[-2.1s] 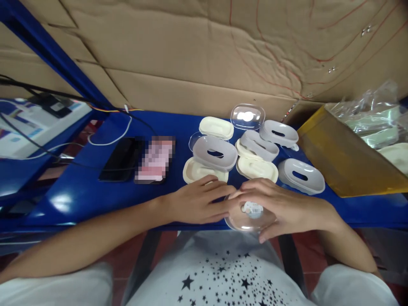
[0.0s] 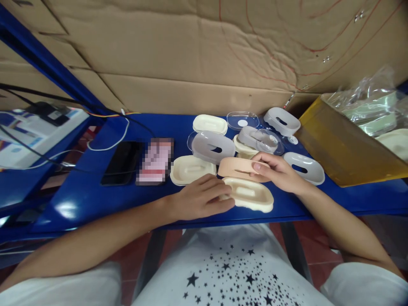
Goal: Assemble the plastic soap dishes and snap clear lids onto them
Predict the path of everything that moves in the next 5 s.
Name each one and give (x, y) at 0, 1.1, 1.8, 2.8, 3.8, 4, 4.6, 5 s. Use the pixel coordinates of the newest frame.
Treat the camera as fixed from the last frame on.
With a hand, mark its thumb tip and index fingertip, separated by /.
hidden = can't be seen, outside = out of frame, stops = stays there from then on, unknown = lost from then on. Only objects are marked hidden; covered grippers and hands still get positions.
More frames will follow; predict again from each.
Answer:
grey slotted soap tray: (214, 147) (214, 149) (223, 155) (232, 116) stops
grey slotted soap tray: (257, 139) (257, 139) (257, 139) (257, 139) (257, 139) (257, 139) (247, 142) (249, 157)
grey slotted soap tray: (304, 168) (302, 168) (292, 149) (274, 116) stops
peach slotted soap tray: (244, 168) (253, 119) stops
cream soap dish base: (249, 194) (257, 164) (257, 164) (257, 164) (238, 178) (241, 181) (237, 180) (243, 194)
cream soap dish base: (193, 170) (198, 170) (203, 161) (216, 126) (213, 124) stops
cream soap dish base: (210, 124) (210, 124) (210, 124) (204, 117) (200, 124) stops
left hand: (228, 199)/(234, 203) (203, 177)/(211, 163) (207, 173)/(220, 161) (220, 141)/(226, 123) (223, 186)/(231, 172) (224, 200)/(227, 184) (220, 194)/(227, 178) (221, 188)/(226, 172)
right hand: (252, 165)/(252, 171) (300, 174)/(296, 158) (298, 166)/(297, 157) (280, 129)/(274, 119) (248, 198)/(238, 195) (254, 172)/(243, 168) (254, 158)/(248, 147) (255, 169)/(249, 162)

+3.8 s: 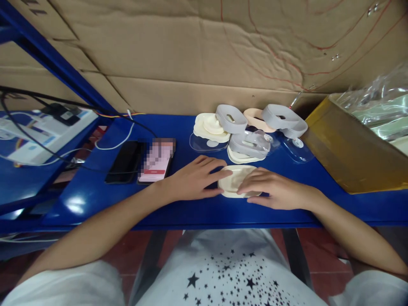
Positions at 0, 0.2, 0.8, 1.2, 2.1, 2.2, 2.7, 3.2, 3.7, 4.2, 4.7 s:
grey slotted soap tray: (249, 145) (249, 145) (248, 144) (248, 160) (226, 180) (226, 179) (226, 183) stops
clear lid with sticker: (259, 139) (259, 139) (259, 139) (259, 139) (259, 139) (259, 139) (259, 139) (259, 139) (302, 178) (307, 181) (231, 181)
cream soap dish base: (238, 181) (241, 183) (237, 182) (243, 197) (221, 196) (218, 194) (226, 201) (226, 203) (226, 202) (233, 201) hidden
left hand: (222, 188)/(231, 174) (223, 203)/(226, 186) (220, 196)/(227, 181) (220, 191)/(226, 174) (219, 197)/(233, 174) (215, 199)/(231, 168) (211, 200)/(222, 163) (210, 202)/(220, 169) (212, 204)/(225, 166) (219, 203)/(232, 162) (220, 205)/(230, 171)
right hand: (248, 201)/(236, 199) (254, 175)/(243, 171) (255, 161)/(249, 149) (255, 172)/(249, 164) (235, 202)/(227, 195) (235, 206)/(225, 196) (246, 202)/(234, 175) (242, 202)/(230, 181) (309, 195)/(309, 164) (312, 196)/(314, 169) (238, 201)/(231, 167)

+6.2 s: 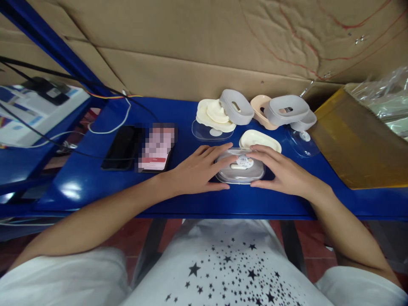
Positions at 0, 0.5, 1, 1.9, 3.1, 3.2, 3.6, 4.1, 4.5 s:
grey slotted soap tray: (240, 167) (234, 158) (170, 94) (166, 106) (161, 105) stops
grey slotted soap tray: (288, 110) (288, 110) (288, 110) (288, 110) (288, 110) (288, 110) (287, 116) (252, 154) (240, 166)
clear lid with sticker: (240, 163) (235, 152) (170, 89) (166, 101) (160, 100) stops
cream soap dish base: (260, 142) (260, 142) (258, 145) (260, 144) (247, 156) (245, 159) (239, 165) (236, 168) (234, 181)
left hand: (228, 184)/(237, 159) (223, 173)/(232, 147) (180, 105)/(158, 77) (176, 131)/(168, 95) (223, 169)/(232, 159) (225, 172)/(232, 163) (226, 182)/(226, 166) (225, 178)/(233, 148) (226, 181)/(231, 158)
right hand: (252, 184)/(244, 155) (254, 179)/(251, 144) (254, 166)/(247, 147) (252, 169)/(244, 151) (253, 171)/(246, 153) (259, 161)/(252, 143) (282, 133)/(281, 123) (251, 171)/(246, 156) (245, 187)/(236, 165)

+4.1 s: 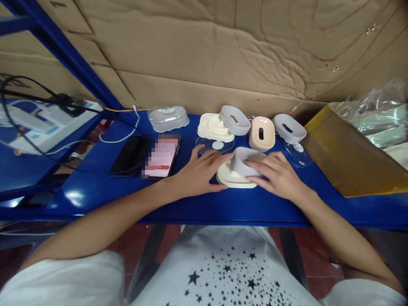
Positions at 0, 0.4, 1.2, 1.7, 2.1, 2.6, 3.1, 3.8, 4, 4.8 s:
grey slotted soap tray: (249, 162) (238, 173) (239, 170) (238, 169) (237, 169) (238, 168) (236, 170) (239, 170) (239, 170) (236, 167)
clear lid with sticker: (214, 144) (214, 144) (214, 144) (214, 144) (214, 145) (227, 148) (236, 166) (239, 165) (239, 166) (237, 163)
cream soap dish base: (235, 175) (233, 188) (239, 185) (238, 184) (233, 183) (234, 183) hidden hidden hidden hidden
left hand: (225, 185)/(232, 157) (225, 188)/(230, 166) (225, 183)/(224, 169) (224, 184)/(223, 170) (208, 162)/(214, 154) (217, 159)/(223, 157) (222, 154)/(219, 154) (228, 185)/(235, 160) (228, 184)/(234, 159) (224, 180)/(230, 162)
right hand: (249, 178)/(244, 164) (243, 194)/(235, 172) (256, 182)/(248, 175) (253, 182)/(247, 181) (253, 178)/(248, 174) (252, 176)/(250, 152) (248, 182)/(245, 157) (254, 180)/(246, 157) (255, 181)/(247, 158) (247, 182)/(242, 154)

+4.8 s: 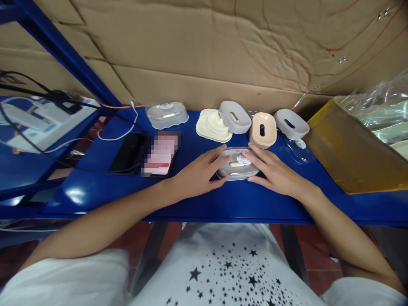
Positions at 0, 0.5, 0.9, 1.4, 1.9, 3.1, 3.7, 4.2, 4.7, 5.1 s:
grey slotted soap tray: (237, 165) (237, 164) (235, 170) (213, 150) (204, 143) (192, 129) stops
peach slotted soap tray: (263, 130) (263, 130) (263, 130) (263, 130) (263, 130) (263, 129) (236, 157) (233, 160) stops
clear lid with sticker: (238, 161) (238, 160) (235, 166) (213, 146) (204, 140) (192, 125) stops
left hand: (225, 178)/(231, 159) (225, 177)/(231, 160) (226, 187)/(231, 162) (193, 154)/(208, 142) (218, 165)/(218, 150) (219, 174)/(232, 170) (222, 176)/(237, 166) (223, 175)/(226, 152) stops
right hand: (249, 179)/(243, 151) (248, 178)/(241, 151) (250, 180)/(241, 155) (249, 174)/(241, 158) (247, 176)/(238, 162) (255, 157)/(256, 138) (257, 167)/(247, 169) (255, 150)/(253, 131) (252, 146)/(253, 128) (240, 139)/(238, 125)

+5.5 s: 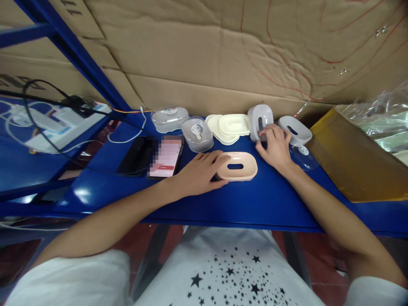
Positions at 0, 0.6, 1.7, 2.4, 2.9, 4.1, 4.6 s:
grey slotted soap tray: (261, 122) (272, 132) (266, 150) stops
peach slotted soap tray: (236, 167) (236, 147) (228, 167) (234, 164) stops
cream soap dish base: (235, 124) (242, 126) (228, 189) (228, 179) (232, 182) stops
left hand: (224, 180)/(231, 160) (225, 166)/(224, 147) (220, 189)/(215, 171) (221, 185)/(229, 161) (219, 184)/(225, 168) (218, 180)/(224, 166) (219, 179)/(224, 165)
right hand: (258, 141)/(257, 132) (255, 147)/(247, 145) (243, 195)/(234, 168) (247, 181)/(235, 170) (244, 184)/(234, 174) (243, 181)/(233, 173) (243, 180)/(235, 173)

